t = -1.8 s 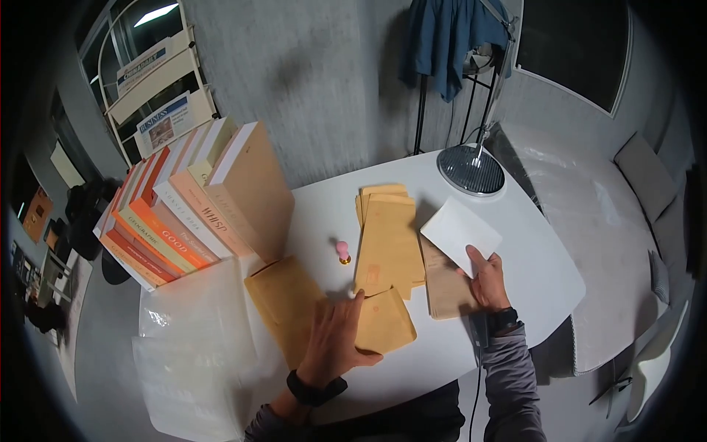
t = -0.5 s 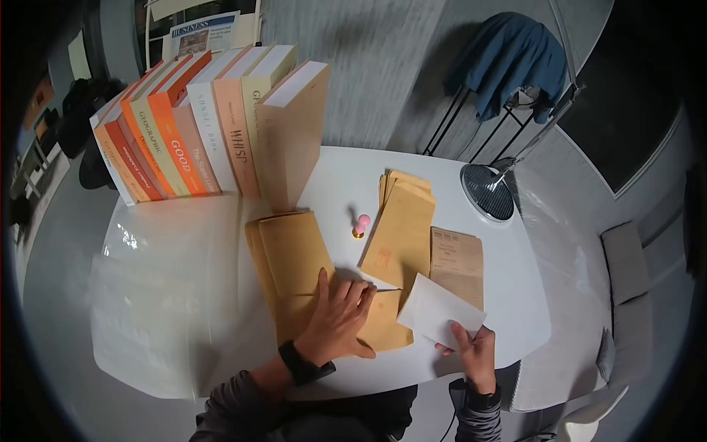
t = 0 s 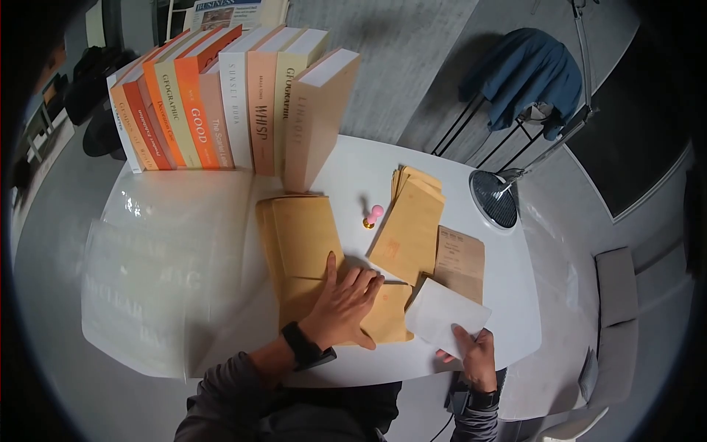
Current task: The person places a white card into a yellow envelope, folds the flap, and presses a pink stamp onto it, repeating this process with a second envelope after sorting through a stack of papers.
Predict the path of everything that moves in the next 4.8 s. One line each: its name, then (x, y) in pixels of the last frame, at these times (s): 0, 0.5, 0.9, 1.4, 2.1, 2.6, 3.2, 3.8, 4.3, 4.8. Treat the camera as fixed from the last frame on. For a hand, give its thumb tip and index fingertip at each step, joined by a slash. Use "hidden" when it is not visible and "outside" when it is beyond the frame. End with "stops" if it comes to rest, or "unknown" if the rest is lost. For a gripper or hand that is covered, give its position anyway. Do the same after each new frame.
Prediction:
white folded card: (447, 318) (444, 328) (444, 335) (444, 335) (434, 323) (427, 324) hidden hidden hidden hidden
yellow envelope: (347, 312) (344, 315) (346, 310) (347, 308) (350, 307) (356, 309) (357, 311) (421, 298) (422, 299) (429, 300)
left hand: (368, 345)/(376, 279) (371, 348)/(388, 280) (372, 346)/(394, 287) (370, 345)/(394, 289) (379, 341)/(399, 282) (386, 344)/(404, 286) (397, 345)/(412, 279) (392, 330)/(409, 263) (393, 325)/(403, 262) (398, 327)/(406, 266)
right hand: (457, 328)/(449, 325) (452, 336)/(443, 337) (449, 349)/(445, 349) (454, 345)/(451, 336) (461, 322)/(456, 322) (429, 322)/(427, 320) (428, 310)/(420, 307) (487, 301)/(480, 296) (494, 303)/(490, 295) (489, 307)/(490, 293)

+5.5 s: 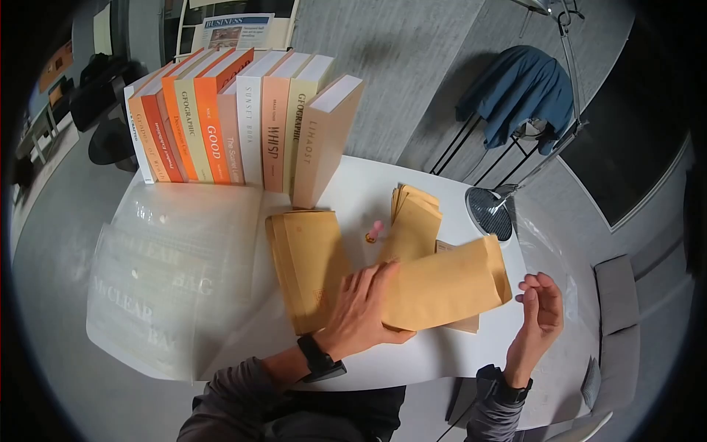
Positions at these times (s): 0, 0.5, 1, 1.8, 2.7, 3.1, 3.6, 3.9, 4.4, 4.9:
yellow envelope: (436, 288) (432, 316) (405, 343) (388, 329) (309, 279) (310, 276) (309, 276) (310, 278) stops
pink stamp: (374, 231) (374, 231) (374, 231) (374, 231) (374, 231) (380, 233) (327, 232) (300, 224) (356, 218) (368, 225)
left hand: (410, 329)/(395, 262) (417, 337)/(408, 287) (409, 319)/(410, 320) (383, 277)/(382, 288) (281, 227)/(279, 221) (282, 226)/(276, 215) (275, 217)/(274, 212) stops
right hand: (523, 292)/(532, 274) (492, 295)/(489, 284) (455, 318)/(448, 313) (399, 366)/(392, 359) (374, 286)/(375, 280) (370, 232)/(375, 216) (322, 234)/(324, 220) (297, 227)/(299, 213) (349, 213)/(351, 208) (366, 230)/(374, 219)

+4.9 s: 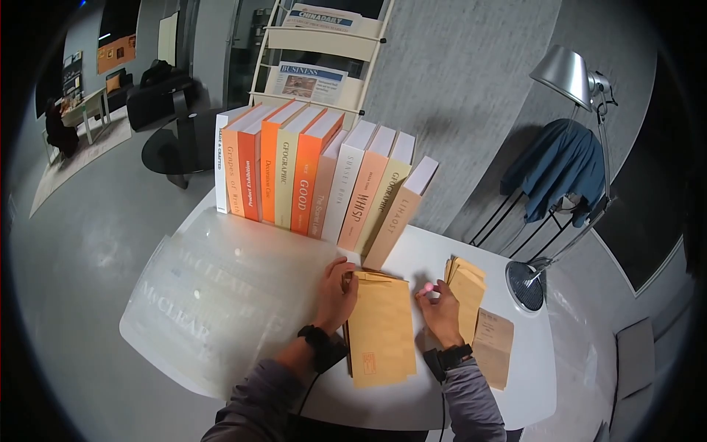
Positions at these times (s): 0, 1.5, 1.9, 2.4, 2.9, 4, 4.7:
yellow envelope: (465, 304) (465, 304) (465, 304) (465, 304) (465, 304) (462, 358) (456, 368)
brown printed paper with white back: (493, 348) (493, 348) (493, 348) (493, 348) (490, 349) (501, 351) (507, 352)
left hand: (353, 276)/(351, 267) (368, 288)/(363, 281) (363, 290)/(364, 281) (355, 285)/(358, 279) (433, 330)/(432, 324) (438, 379)/(418, 387) (460, 367)/(458, 370)
right hand: (425, 294)/(432, 285) (386, 388)/(383, 364) (386, 381)/(384, 360) (421, 374)/(425, 357) (495, 368)/(519, 359) (519, 367)/(513, 373) (525, 369)/(520, 373)

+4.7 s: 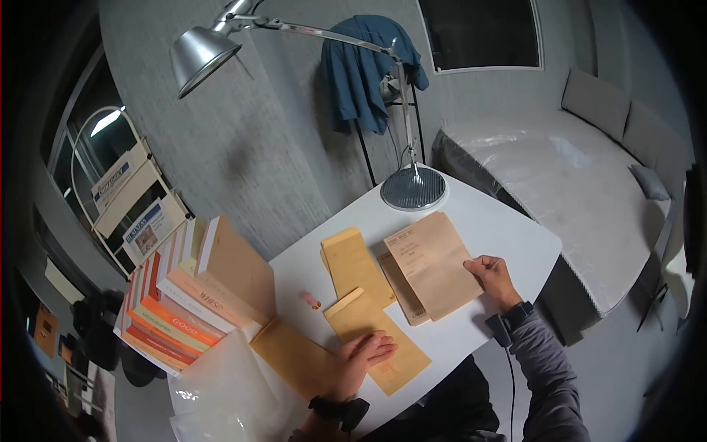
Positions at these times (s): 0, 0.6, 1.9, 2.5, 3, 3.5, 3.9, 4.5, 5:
yellow envelope: (376, 340) (352, 342) stops
brown printed paper with white back: (434, 266) (406, 324) (411, 326) (414, 327) (415, 335) (423, 352) (422, 350) (405, 351) (412, 333)
left hand: (374, 338)/(384, 336) (379, 344)/(381, 336) (376, 346)/(378, 340) (382, 348)/(384, 347) (383, 347)/(380, 353) (386, 353)/(387, 344) (380, 350)/(378, 331) (379, 347)/(378, 338) (363, 343)/(365, 336)
right hand: (466, 264)/(466, 270) (434, 323)/(434, 319) (449, 312)/(444, 303) (450, 309)/(448, 310) (444, 309)/(435, 315) (433, 323)/(428, 320) (443, 322)/(436, 325) (413, 348)/(408, 341) (421, 334)/(421, 331)

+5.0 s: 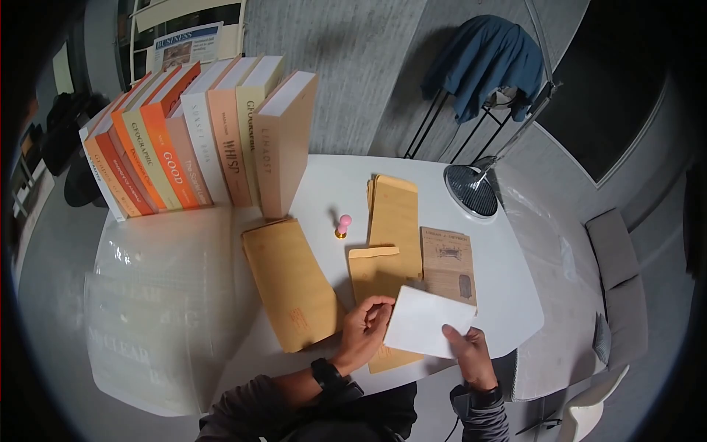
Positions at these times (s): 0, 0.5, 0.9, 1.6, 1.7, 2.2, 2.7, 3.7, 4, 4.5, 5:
yellow envelope: (382, 302) (378, 306) (369, 306) (377, 309) (377, 309) (404, 303) (419, 320) (409, 334) (405, 338) (422, 355) (424, 363)
brown printed paper with white back: (429, 323) (413, 323) (409, 320) (414, 325) (416, 326) (430, 322) (437, 348) (421, 360) (446, 356) (511, 294) (500, 302)
left hand: (388, 308)/(392, 303) (375, 303)/(377, 293) (368, 300)/(371, 289) (378, 303)/(380, 293) (380, 304)/(383, 294) (374, 298)/(380, 289) (387, 302)/(413, 313) (387, 313)/(407, 320) (391, 315)/(408, 323) (404, 343)/(439, 335) (407, 359)/(441, 342)
right hand: (446, 330)/(440, 326) (423, 329)/(418, 326) (418, 323)/(413, 314) (417, 331)/(414, 319) (418, 331)/(414, 319) (442, 330)/(444, 315) (448, 355)/(452, 333) (431, 358)/(425, 339) (457, 357)/(446, 344) (512, 303)/(509, 290) (506, 308)/(503, 292)

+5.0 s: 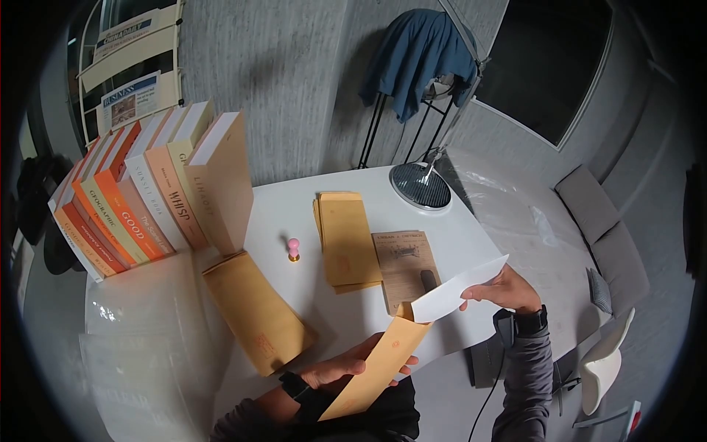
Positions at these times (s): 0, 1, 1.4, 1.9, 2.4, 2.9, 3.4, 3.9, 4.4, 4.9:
yellow envelope: (379, 365) (379, 367) (380, 366) (376, 359) (373, 356) (380, 336) (383, 376) (380, 375) (388, 336) (361, 318)
brown printed paper with white back: (456, 291) (432, 306) (422, 310) hidden hidden hidden hidden hidden hidden hidden
left hand: (363, 363)/(407, 340) (368, 367)/(404, 336) (368, 365)/(403, 334) (365, 357)/(399, 329) (358, 346)/(400, 333) (357, 332)/(394, 326) (363, 323)/(380, 317) (364, 325)/(373, 321) (343, 314)/(350, 305) (349, 323)/(323, 299)
right hand: (463, 295)/(458, 280) (437, 316)/(439, 297) (443, 308)/(437, 300) (425, 335)/(414, 309) (416, 327)/(406, 293) (411, 299)/(404, 284) (405, 327)/(396, 324) (395, 329)/(387, 318) (393, 281)/(390, 275) (369, 258)/(369, 253)

